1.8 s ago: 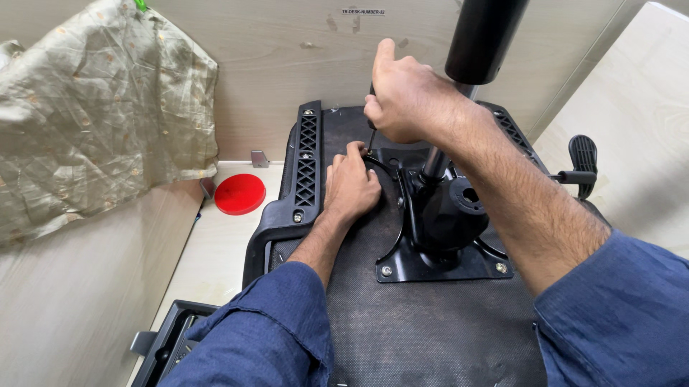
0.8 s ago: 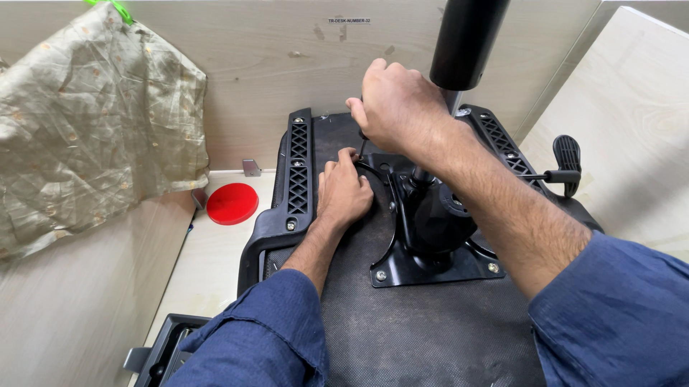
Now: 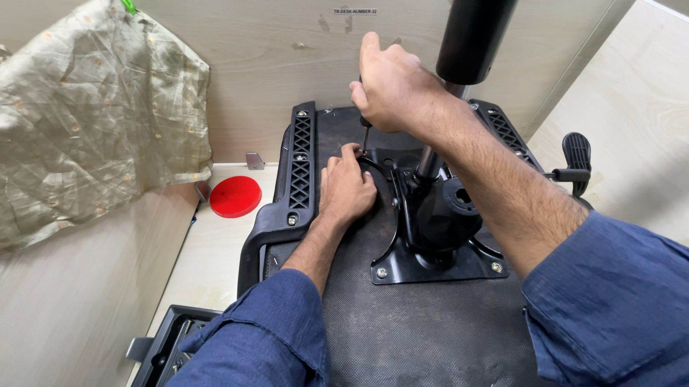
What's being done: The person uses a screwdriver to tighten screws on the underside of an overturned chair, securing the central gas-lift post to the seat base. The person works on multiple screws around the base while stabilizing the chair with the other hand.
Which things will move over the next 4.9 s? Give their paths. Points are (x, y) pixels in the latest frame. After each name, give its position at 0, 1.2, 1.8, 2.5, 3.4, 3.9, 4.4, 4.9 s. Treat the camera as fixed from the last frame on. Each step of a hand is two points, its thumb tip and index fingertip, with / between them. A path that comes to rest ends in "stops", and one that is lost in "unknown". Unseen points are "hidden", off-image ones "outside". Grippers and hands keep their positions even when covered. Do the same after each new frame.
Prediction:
right hand: (361, 84)/(382, 69) (347, 85)/(381, 95) (368, 87)/(377, 73) (371, 93)/(389, 57) (371, 92)/(382, 65) (350, 76)/(384, 86) (368, 88)/(388, 63) (363, 100)/(379, 70)

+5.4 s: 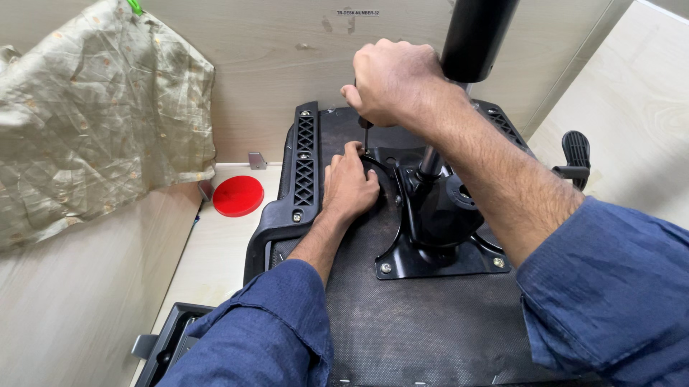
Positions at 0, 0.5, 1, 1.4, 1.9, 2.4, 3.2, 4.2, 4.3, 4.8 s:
black-handled screwdriver: (366, 116) (365, 110) (378, 124) (481, 173) (496, 239) (484, 238) (442, 205) (423, 203) (421, 199) (430, 198)
left hand: (372, 172)/(359, 143) (371, 173)/(358, 144) (367, 170)/(359, 144) (373, 170)/(360, 145) (381, 258)/(380, 243) (391, 287)/(385, 275) (392, 287)/(383, 274) (406, 291)/(388, 252) stops
right hand: (351, 89)/(387, 89) (370, 99)/(381, 71) (366, 115)/(395, 104) (486, 181)/(507, 161) (506, 240)/(523, 217) (483, 241)/(498, 209) (436, 223)/(455, 195) (408, 216)/(398, 166) (415, 214)/(411, 173) (403, 204)/(459, 191)

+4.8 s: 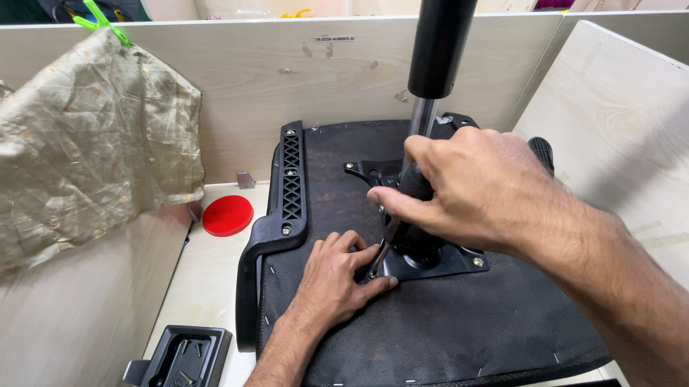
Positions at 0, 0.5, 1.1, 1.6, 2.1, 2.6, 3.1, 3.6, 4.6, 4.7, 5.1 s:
left hand: (395, 287)/(379, 256) (396, 286)/(374, 270) (396, 284)/(372, 270) (397, 284)/(371, 271) (398, 285)/(372, 270) (397, 285)/(371, 269) (397, 284)/(370, 269) (398, 284)/(371, 268) (400, 284)/(374, 270) stops
right hand: (385, 200)/(434, 186) (403, 204)/(415, 166) (394, 200)/(399, 172) (383, 207)/(389, 161) (384, 210)/(406, 181) (371, 203)/(392, 169) (387, 206)/(410, 177) (394, 212)/(384, 163) (386, 211)/(400, 169) (387, 207)/(391, 167) (396, 202)/(395, 178)

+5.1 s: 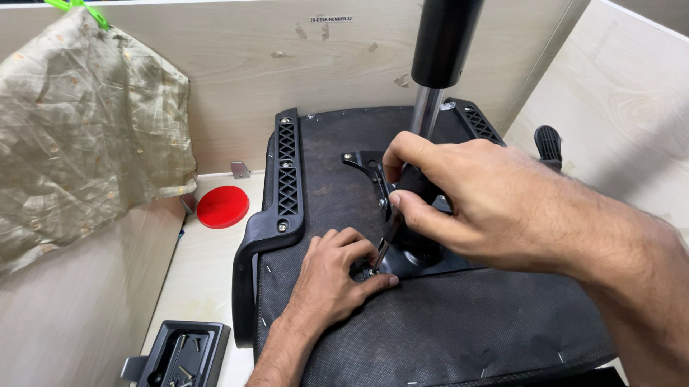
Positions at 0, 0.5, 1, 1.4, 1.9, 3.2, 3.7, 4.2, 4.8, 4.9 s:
black-handled screwdriver: (406, 191) (416, 199) (405, 207) (400, 203) (391, 195) (407, 192) (390, 201) (399, 193) (392, 193) (399, 190)
right hand: (395, 205)/(393, 177) (403, 202)/(439, 190) (390, 222)/(400, 183) (381, 221)/(403, 189) (364, 213)/(407, 186) (387, 199)/(428, 185) (390, 219)/(388, 172) (376, 200)/(424, 180) (391, 202)/(403, 176) (386, 196)/(400, 173)

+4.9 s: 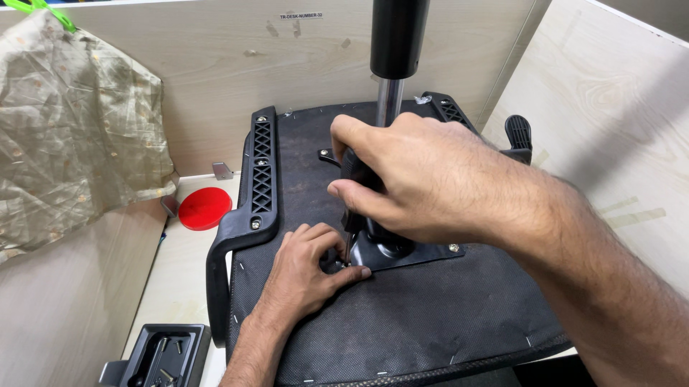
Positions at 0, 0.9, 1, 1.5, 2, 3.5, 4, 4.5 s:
right hand: (342, 189)/(358, 166) (345, 211)/(351, 172) (340, 210)/(347, 172) (339, 193)/(365, 172) (342, 198)/(372, 165) (343, 194)/(371, 170) (326, 195)/(389, 176) (335, 184)/(336, 146)

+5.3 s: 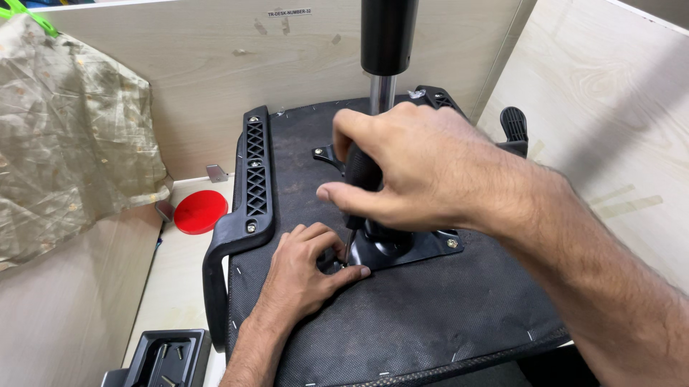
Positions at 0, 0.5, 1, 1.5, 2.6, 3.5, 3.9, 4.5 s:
black-handled screwdriver: (361, 181) (355, 178) (352, 179) (354, 190) (354, 184) (358, 192) (351, 194) (357, 180)
right hand: (333, 191)/(357, 160) (335, 189)/(340, 156) (336, 187)/(366, 168) (346, 205)/(339, 157) (333, 193)/(377, 172) (334, 212)/(377, 186) (328, 209)/(346, 162) (337, 191)/(368, 160)

